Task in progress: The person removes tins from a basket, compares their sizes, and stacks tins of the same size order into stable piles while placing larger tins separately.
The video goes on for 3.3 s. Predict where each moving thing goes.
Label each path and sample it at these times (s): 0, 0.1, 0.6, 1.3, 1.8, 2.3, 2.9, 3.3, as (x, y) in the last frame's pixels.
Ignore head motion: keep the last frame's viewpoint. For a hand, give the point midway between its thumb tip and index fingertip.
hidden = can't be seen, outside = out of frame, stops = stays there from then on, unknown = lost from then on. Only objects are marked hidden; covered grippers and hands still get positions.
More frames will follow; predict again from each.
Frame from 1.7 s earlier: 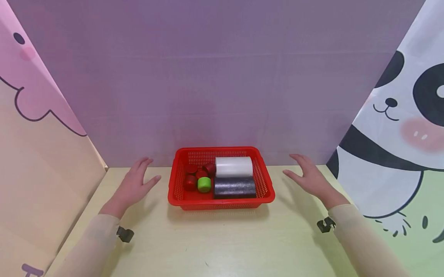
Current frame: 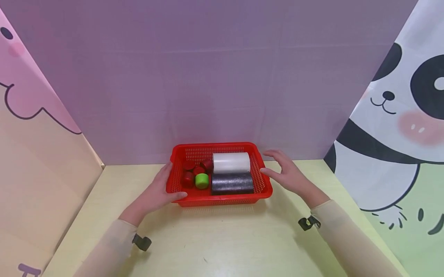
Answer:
right hand: (268, 161) (267, 161) (256, 161) (230, 171) (224, 178) (223, 182) stops

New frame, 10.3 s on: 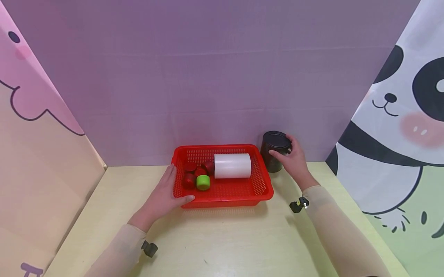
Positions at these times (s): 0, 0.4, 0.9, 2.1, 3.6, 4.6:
right hand: (285, 143) (285, 145) (284, 147) (283, 152) (286, 146) (264, 143)

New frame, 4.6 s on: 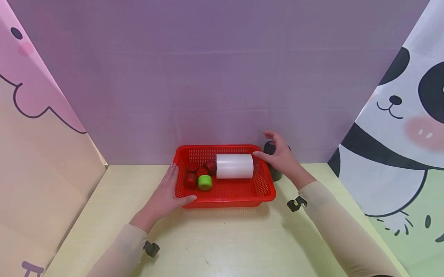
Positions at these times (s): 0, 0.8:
right hand: (267, 143) (243, 147)

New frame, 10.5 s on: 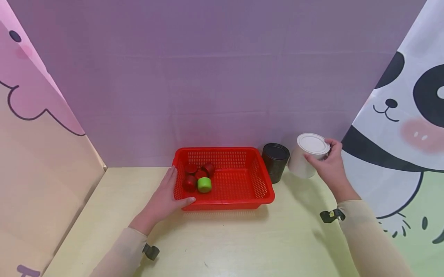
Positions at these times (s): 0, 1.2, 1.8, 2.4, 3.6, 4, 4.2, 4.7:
large white tin: (307, 155) (302, 160) (301, 163) stops
right hand: (320, 146) (313, 151) (312, 153) (311, 155) (309, 155) (311, 155) (313, 154) (310, 152)

